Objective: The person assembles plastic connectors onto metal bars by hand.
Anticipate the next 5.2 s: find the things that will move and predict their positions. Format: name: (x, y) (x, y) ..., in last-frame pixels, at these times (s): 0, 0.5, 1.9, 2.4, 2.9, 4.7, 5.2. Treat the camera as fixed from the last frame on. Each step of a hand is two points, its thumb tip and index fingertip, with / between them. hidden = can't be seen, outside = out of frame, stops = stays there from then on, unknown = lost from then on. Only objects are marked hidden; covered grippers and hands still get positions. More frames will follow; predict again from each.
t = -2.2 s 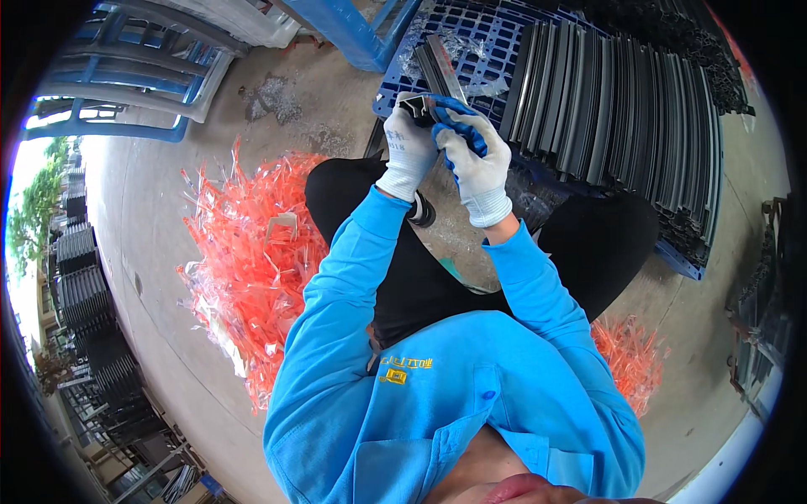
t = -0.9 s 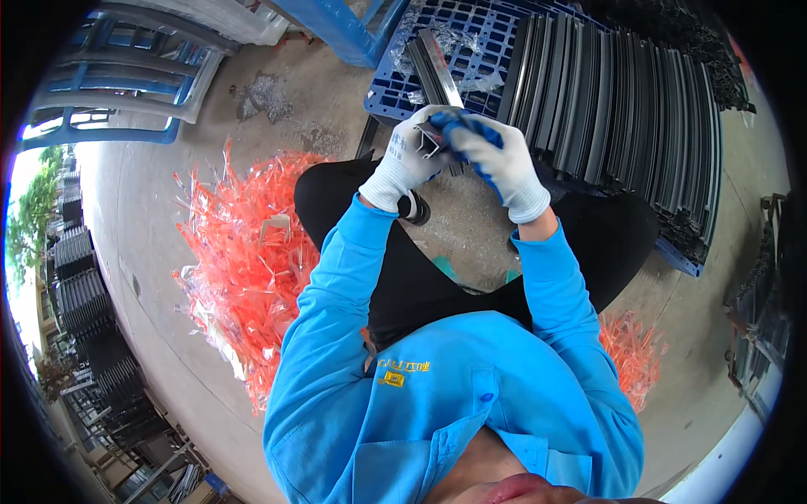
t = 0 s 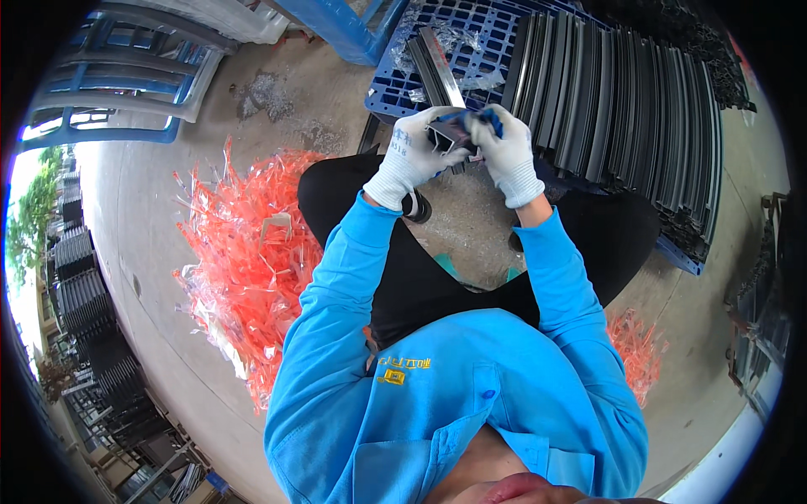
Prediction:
dark metal bar: (451, 131) (375, 97) (607, 107) (608, 103) hidden hidden hidden
dark metal bar: (424, 71) (424, 71) (424, 71) (424, 71) (424, 71) (361, 116) (361, 116)
small cutting blade: (479, 118) (456, 73) hidden hidden (693, 386) hidden hidden
red and clear film strip: (459, 130) (406, 103) (622, 360) hidden hidden hidden hidden
left hand: (461, 155)/(461, 112) (348, 68)/(355, 61) (588, 163)/(600, 170) (582, 163)/(613, 145) (474, 155)/(464, 130) (380, 124)/(371, 110) (382, 124)/(376, 113)
right hand: (468, 121)/(472, 126) (429, 86)/(418, 88) (634, 372)/(631, 375) (639, 394)/(642, 394) (690, 381)/(699, 381) (388, 142)/(387, 117) (390, 143)/(389, 118)

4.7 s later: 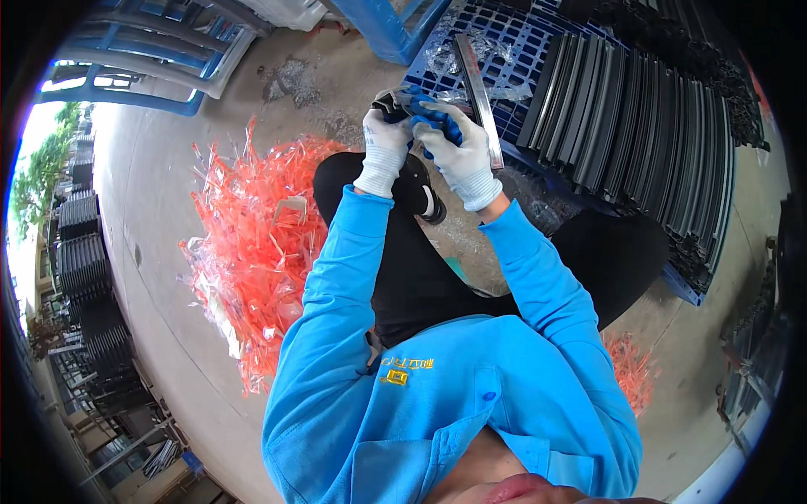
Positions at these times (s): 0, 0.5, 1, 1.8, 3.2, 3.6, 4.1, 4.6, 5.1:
dark metal bar: (393, 108) (394, 108) (407, 108) (405, 106) (419, 129) (444, 122) (383, 97) (340, 75) (568, 78)
small cutting blade: hidden hidden hidden hidden (439, 119) (488, 114) (439, 75) hidden hidden
red and clear film strip: hidden hidden hidden hidden hidden (458, 120) (393, 101) (640, 202) (629, 386)
left hand: (411, 119)/(404, 104) (413, 119)/(408, 107) (415, 116)/(410, 98) (426, 116)/(416, 95) (441, 150)/(442, 95) (447, 135)/(445, 95) (329, 44)/(348, 44) (207, 86)/(217, 90) (568, 103)/(593, 88)
right hand: (420, 135)/(422, 112) (422, 135)/(423, 112) (429, 114)/(433, 100) (430, 111)/(435, 103) (437, 129)/(434, 126) (473, 123)/(470, 124) (430, 98)/(421, 92) (725, 287)/(724, 280) (648, 404)/(645, 408)

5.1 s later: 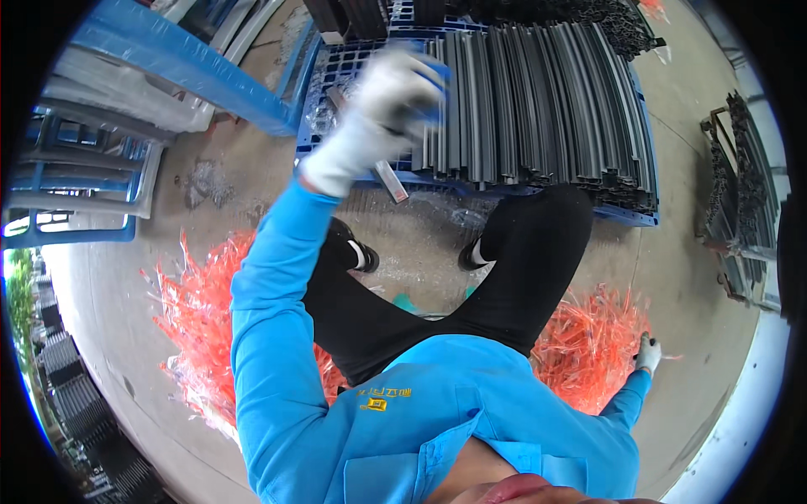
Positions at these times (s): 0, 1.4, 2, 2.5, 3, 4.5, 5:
dark metal bar: (377, 161) (367, 137) (379, 142) (330, 128) (316, 171) (286, 178) (295, 179)
small cutting blade: hidden (699, 281) (461, 167) (439, 176) (436, 180) (291, 191) (297, 188)
left hand: (415, 124)/(426, 100) (399, 183)/(380, 182) (382, 180)/(369, 170) (327, 142)/(329, 121) (293, 181)/(305, 164) (298, 182)/(295, 181) (311, 181)/(299, 180)
right hand: (650, 337)/(649, 341) (690, 279)/(698, 271) (457, 172)/(453, 156) (445, 182)/(445, 169) (440, 190)/(438, 174) (297, 209)/(294, 185) (310, 207)/(308, 188)

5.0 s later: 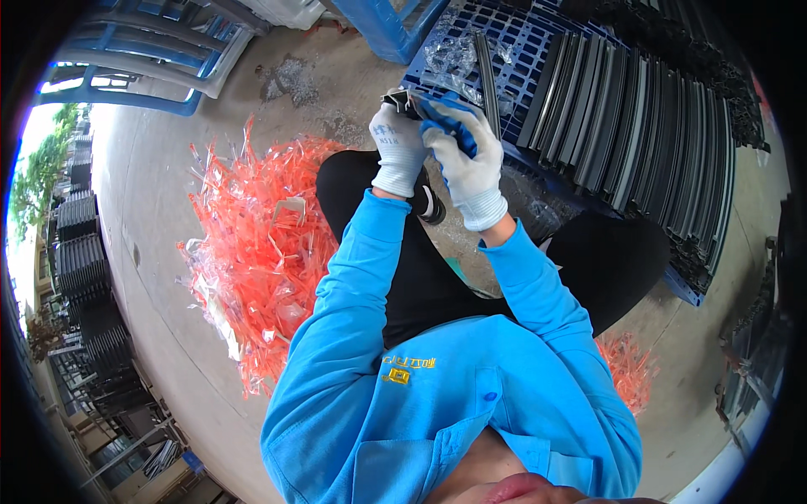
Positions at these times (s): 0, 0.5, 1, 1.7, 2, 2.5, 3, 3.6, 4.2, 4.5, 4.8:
dark metal bar: (406, 103) (414, 102) (429, 108) (433, 117) (431, 121) (449, 115) (440, 98) (421, 91) (388, 83) (357, 87) (273, 66)
small cutting blade: (427, 110) (437, 109) (477, 111) (473, 94) (446, 104) (492, 110) (481, 112) (493, 112) (484, 146) (639, 223) hidden
red and clear film strip: hidden hidden hidden hidden hidden (457, 115) (454, 107) (460, 107) (430, 113) (521, 143) (714, 264)
left hand: (431, 111)/(419, 104) (434, 108)/(425, 103) (440, 121)/(429, 99) (450, 140)/(448, 104) (446, 141)/(447, 106) (461, 140)/(455, 102) (464, 107)/(453, 84) (390, 44)/(393, 45) (281, 25)/(302, 34) (180, 81)/(189, 85) (154, 91)/(163, 98)
right hand: (435, 135)/(439, 114) (435, 134)/(441, 114) (488, 126)/(471, 112) (458, 113)/(452, 113) (443, 118)/(440, 121) (474, 116)/(469, 116) (468, 124)/(467, 124) (487, 124)/(488, 109) (478, 164)/(472, 143) (634, 238)/(629, 215) (732, 365)/(738, 355)

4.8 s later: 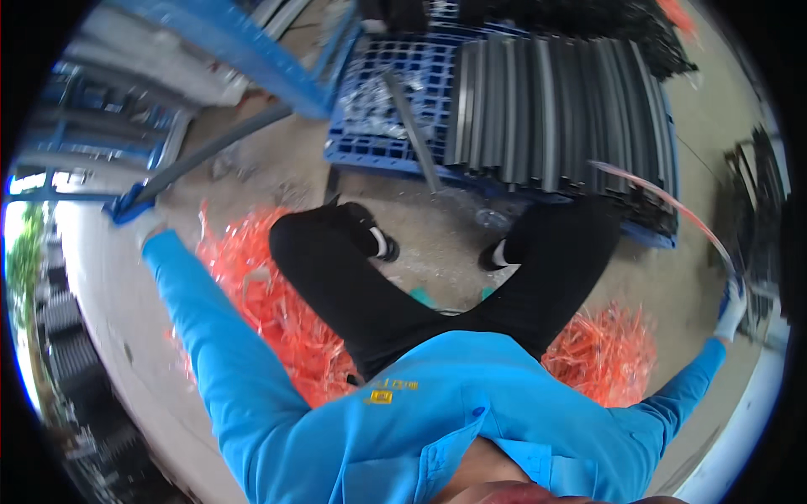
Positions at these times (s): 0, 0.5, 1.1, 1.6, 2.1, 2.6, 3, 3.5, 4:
dark metal bar: (208, 150) (493, 93) (547, 106) (539, 108) hidden hidden hidden hidden hidden
dark metal bar: (412, 130) (412, 130) (412, 130) (412, 130) (412, 116) (406, 110) (386, 137) (339, 149) (336, 152)
small cutting blade: hidden hidden hidden hidden (701, 385) (651, 299) (532, 178) (373, 157) (355, 158)
red and clear film strip: (672, 202) (621, 375) hidden hidden hidden hidden hidden hidden hidden
left hand: (110, 193)/(119, 198) (518, 174)/(535, 171) (533, 172)/(565, 160) (540, 192)/(553, 155) (445, 162)/(424, 149) (417, 143)/(411, 125) (355, 150)/(363, 121) (353, 150)/(332, 129) (349, 154)/(338, 142)
right hand: (725, 285)/(728, 273) (640, 402)/(634, 414) (627, 419)/(619, 419) (646, 422)/(644, 415) (700, 381)/(700, 375) (611, 174)/(604, 159) (519, 181)/(512, 166) (380, 173)/(375, 144) (360, 176)/(357, 156)

